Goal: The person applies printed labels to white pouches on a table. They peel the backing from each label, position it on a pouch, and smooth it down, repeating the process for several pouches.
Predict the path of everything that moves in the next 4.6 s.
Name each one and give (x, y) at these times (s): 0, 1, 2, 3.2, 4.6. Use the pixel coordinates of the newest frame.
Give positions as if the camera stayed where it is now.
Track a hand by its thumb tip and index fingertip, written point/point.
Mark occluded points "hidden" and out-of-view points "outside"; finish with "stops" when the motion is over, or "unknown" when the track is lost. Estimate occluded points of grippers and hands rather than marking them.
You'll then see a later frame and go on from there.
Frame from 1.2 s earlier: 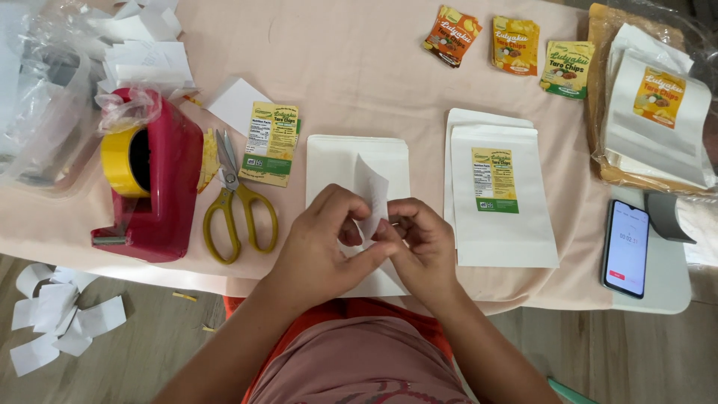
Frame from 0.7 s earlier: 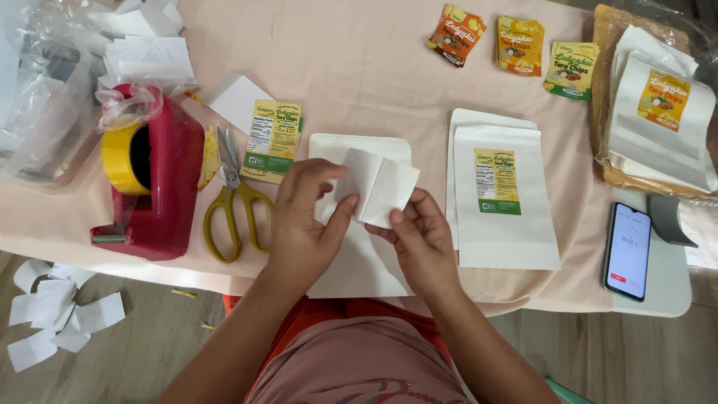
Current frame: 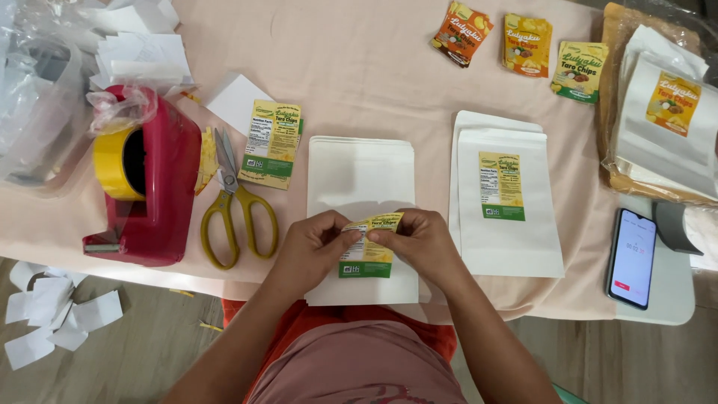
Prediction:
yellow and green printed label: (368, 245) (359, 208) (358, 209) (339, 207) (356, 196)
left hand: (356, 235)/(356, 240) (340, 203)/(341, 194) (326, 199)/(332, 172) (188, 81)/(213, 72) (331, 233)/(324, 206)
right hand: (372, 239)/(379, 236) (374, 204)/(373, 200) (372, 201)/(378, 174) (327, 208)/(319, 178) (396, 224)/(412, 177)

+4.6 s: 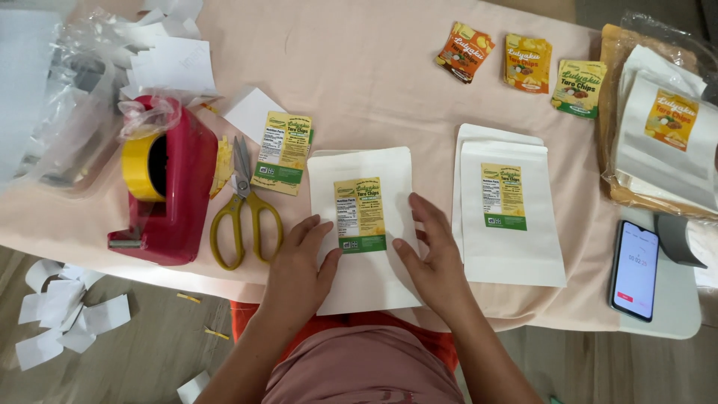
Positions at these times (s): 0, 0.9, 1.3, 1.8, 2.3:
yellow and green printed label: (360, 214) (507, 203) stops
white pouch: (365, 230) (511, 221) stops
yellow and green printed label: (284, 149) (278, 149) (277, 153) (358, 205) (393, 292)
left hand: (336, 249)/(329, 223) (292, 165)/(250, 138) (290, 167)/(249, 120) (342, 213)/(342, 192) (374, 268)/(374, 266)
right hand: (398, 241)/(413, 197) (536, 198)/(561, 176) (398, 226)/(394, 209) (374, 241)/(396, 194) (383, 268)/(389, 257)

